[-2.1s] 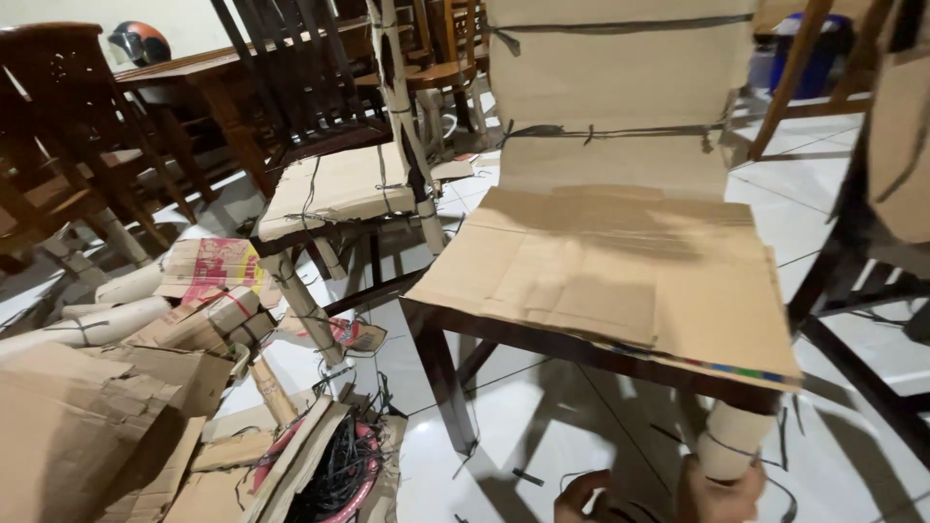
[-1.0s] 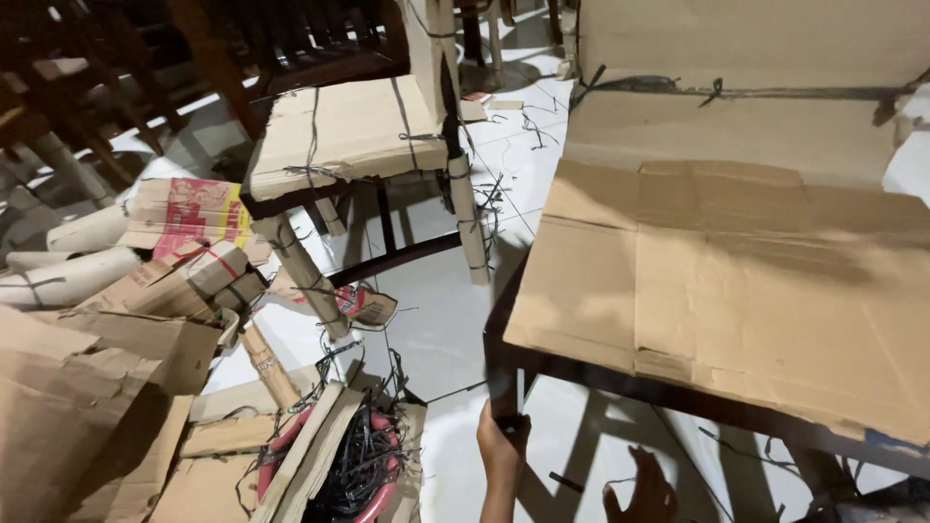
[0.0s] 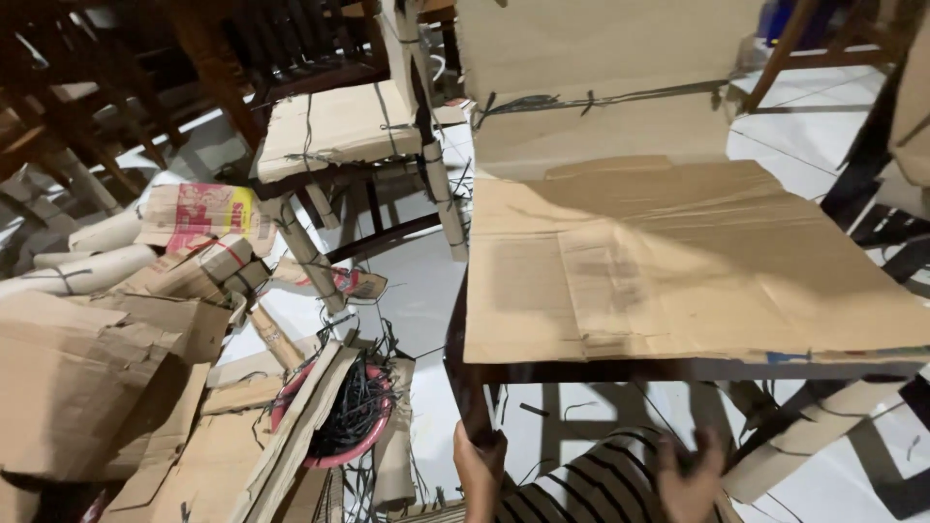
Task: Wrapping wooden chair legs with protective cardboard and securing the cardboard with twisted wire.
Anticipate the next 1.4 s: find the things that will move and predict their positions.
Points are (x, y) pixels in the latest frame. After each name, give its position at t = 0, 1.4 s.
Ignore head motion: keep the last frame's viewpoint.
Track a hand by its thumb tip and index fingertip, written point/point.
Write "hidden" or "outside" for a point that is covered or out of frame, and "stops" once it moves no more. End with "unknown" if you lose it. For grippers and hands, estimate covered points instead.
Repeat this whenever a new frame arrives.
dark wooden chair with brown cardboard on its seat: (661, 261) (683, 257)
left hand: (500, 439)/(479, 417) (529, 383)/(505, 351)
right hand: (662, 444)/(700, 428) (503, 508)/(514, 469)

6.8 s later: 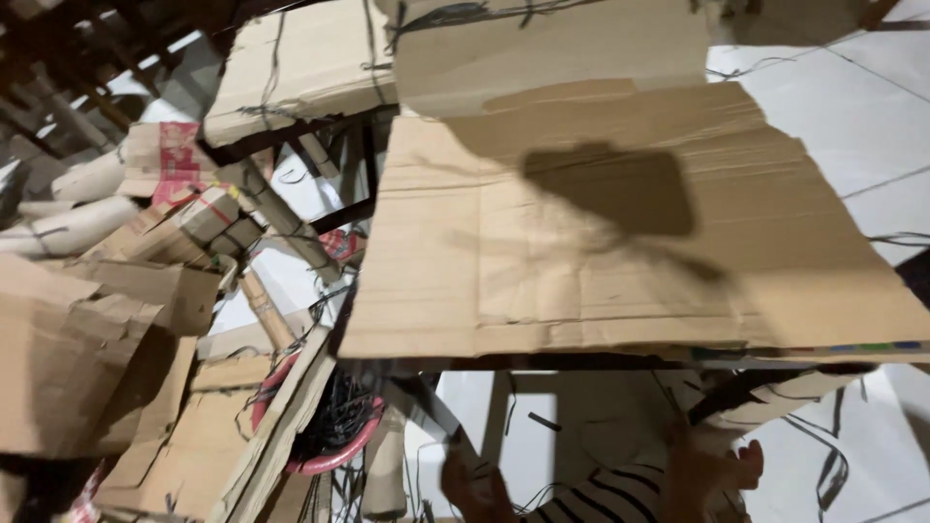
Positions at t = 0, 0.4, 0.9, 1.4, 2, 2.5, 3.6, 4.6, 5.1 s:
dark wooden chair with brown cardboard on its seat: (596, 225) (618, 213) (610, 213) (547, 281) stops
long folded cardboard strip: (279, 429) (279, 429) (279, 429) (279, 429) (279, 429) (279, 429) (325, 426) (478, 453) (506, 435)
left hand: (486, 506)/(459, 485) (428, 402)/(424, 377) (457, 428)/(455, 393) outside (414, 483)/(412, 486) (421, 480)/(401, 448) (359, 440)/(349, 415) (445, 481)/(450, 476) (475, 470)/(474, 450)
right hand: (692, 412)/(763, 437) (587, 451)/(612, 423) (545, 491)/(540, 473) (482, 515)/(473, 512) (402, 486)/(392, 452) (402, 460)/(397, 447) (415, 476)/(411, 462) (505, 491)/(499, 451) (542, 418)/(556, 434)

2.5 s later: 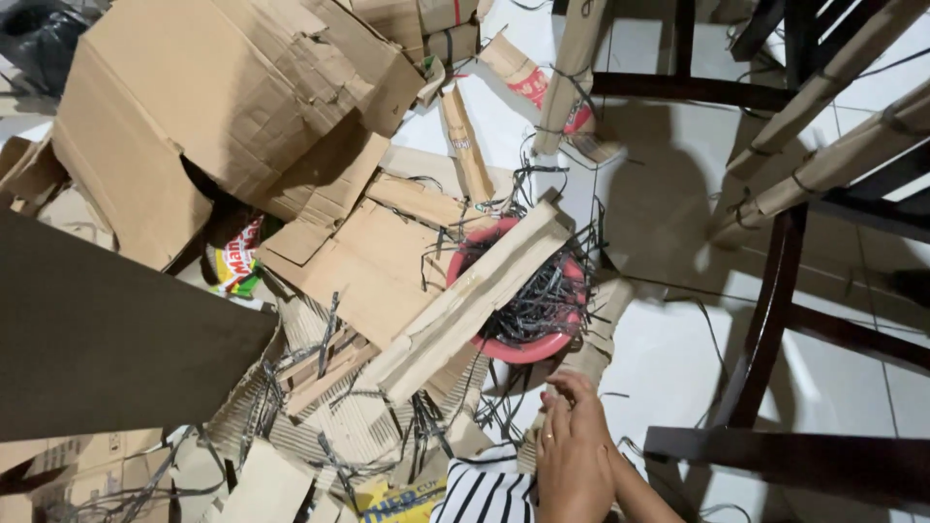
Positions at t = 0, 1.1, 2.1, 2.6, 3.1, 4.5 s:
long folded cardboard strip: (468, 301) (504, 340) outside (815, 514) (803, 489) (796, 467)
small corrugated cardboard piece: hidden hidden (561, 498) (561, 498) (567, 465) (612, 502)
left hand: (598, 453)/(575, 402) (518, 362)/(516, 331) (669, 496)/(690, 501) (649, 465)/(653, 442) (571, 473)/(561, 422) outside/(607, 476)
right hand: (547, 400)/(545, 384) (570, 431)/(568, 414) outside/(727, 484) (825, 488)/(830, 513) (759, 461)/(777, 480) (696, 476)/(719, 481)

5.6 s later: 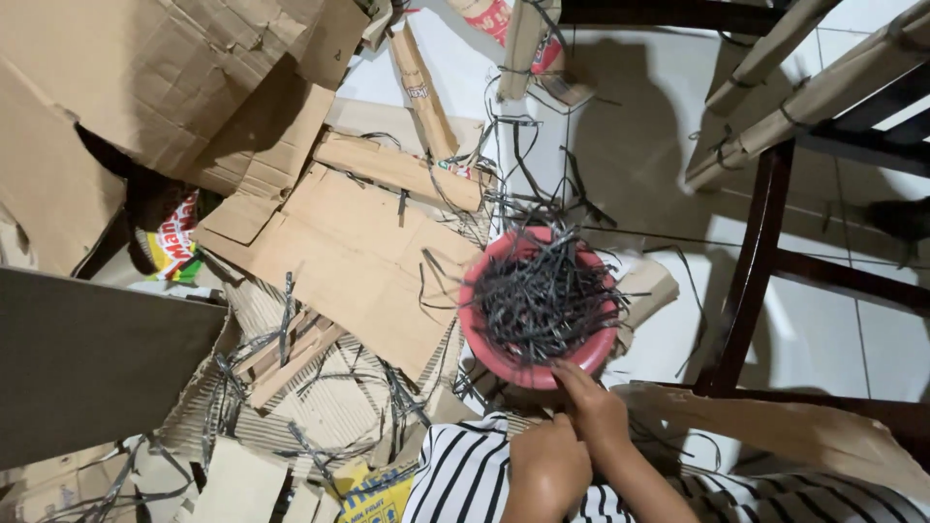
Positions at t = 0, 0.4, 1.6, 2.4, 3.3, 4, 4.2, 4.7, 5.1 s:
long folded cardboard strip: (770, 429) (770, 429) (770, 429) (770, 429) (770, 429) (770, 429) (770, 429) (770, 429) (750, 408)
pink bowl of black ties: (541, 307) (551, 325) (558, 348) stops
black wire tie: hidden hidden (588, 380) (699, 423) (826, 459) (787, 338) (756, 386) (744, 352) (750, 359)
left hand: (579, 441)/(561, 437) (576, 446)/(564, 447) (598, 402)/(594, 352) (713, 441)/(706, 434) (725, 435)/(728, 440) (616, 367)/(611, 336) (635, 331)/(614, 277) (634, 311)/(649, 294) (612, 339)/(622, 341)
right hand: (570, 409)/(556, 368) (550, 371)/(545, 351) (597, 397)/(592, 380) (693, 463)/(694, 416) outside/(894, 515) (798, 357)/(786, 347) (778, 338)/(775, 348) (745, 335)/(776, 361) (705, 372)/(754, 324)

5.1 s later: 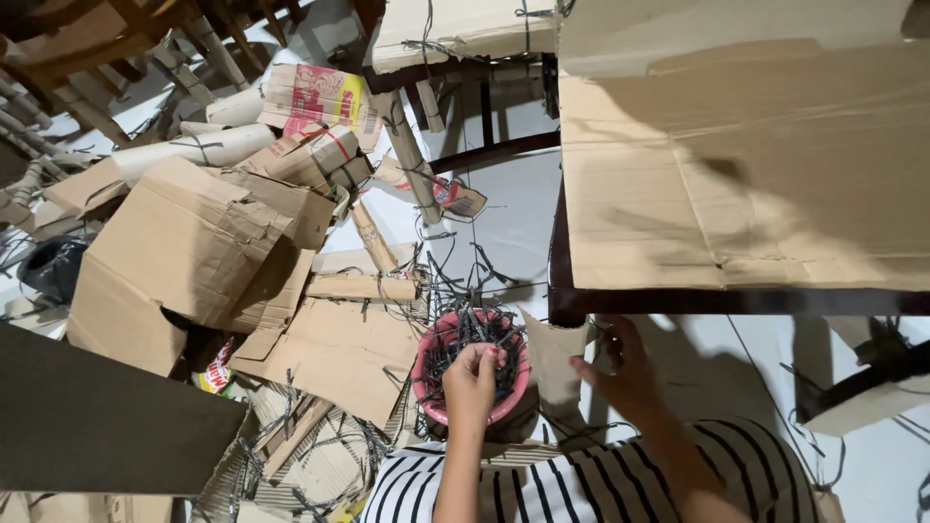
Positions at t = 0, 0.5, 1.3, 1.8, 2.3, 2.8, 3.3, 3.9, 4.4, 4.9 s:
long folded cardboard strip: (557, 363) (568, 359) (572, 385) stops
black wire tie: (593, 346) (545, 374) (582, 346) (577, 357) (569, 353) (566, 352) (570, 356) (562, 348) (572, 349) (580, 353)
left hand: (493, 350)/(501, 351) (521, 397)/(527, 397) (578, 357)/(583, 354) (574, 359)/(578, 355) (559, 349)/(553, 345) (560, 364)/(562, 356) (570, 368)/(568, 375) (558, 374)/(545, 349) (561, 345)/(568, 370) (582, 347)/(579, 355)
right hand: (574, 365)/(601, 324) (544, 332)/(583, 298) (608, 363)/(602, 353) (582, 374)/(577, 351) (591, 373)/(570, 361) (584, 356)/(575, 355) (587, 356)/(587, 354) (587, 330)/(581, 322) (579, 333)/(576, 332) (583, 358)/(577, 357)

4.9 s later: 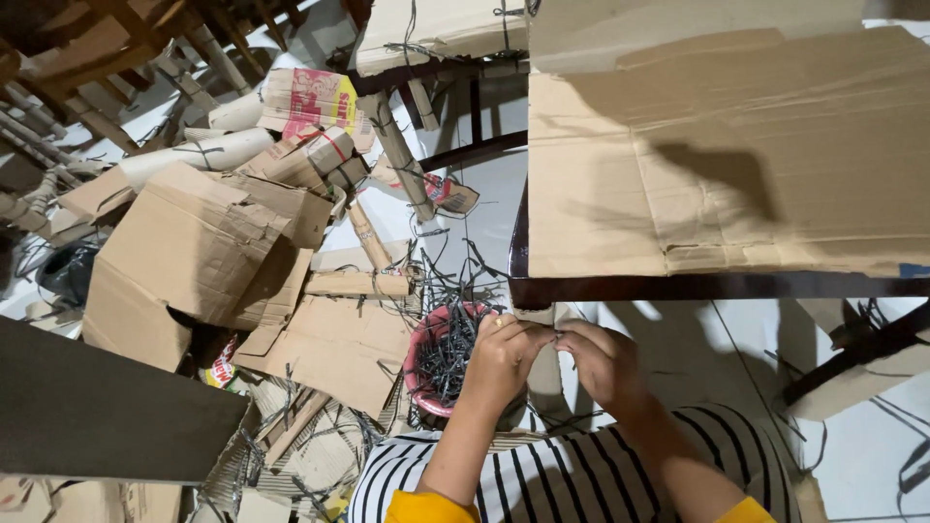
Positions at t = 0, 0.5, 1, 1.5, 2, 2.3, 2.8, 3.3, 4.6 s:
black wire tie: (555, 337) (551, 334) (550, 335) (549, 334) (544, 336) (541, 338) (545, 338) (546, 339) (595, 349)
small corrugated cardboard piece: (462, 435) (462, 435) (462, 435) (462, 435) (462, 435) (462, 435) (462, 435) (462, 435) (491, 444)
left hand: (555, 331)/(552, 339) (546, 335)/(534, 356) (540, 333)/(539, 352) (547, 346)/(530, 349) (548, 344)/(527, 351) (543, 344)/(522, 355) (550, 344)/(517, 331) (544, 342)/(509, 331) (480, 425)/(476, 419)
right hand: (559, 343)/(553, 341) (563, 335)/(557, 332) (558, 338)/(554, 335) (555, 336)/(555, 337) (559, 340)/(551, 338) (557, 345)/(541, 337) (558, 339)/(552, 343) (556, 338)/(550, 343) (508, 444)/(504, 437)

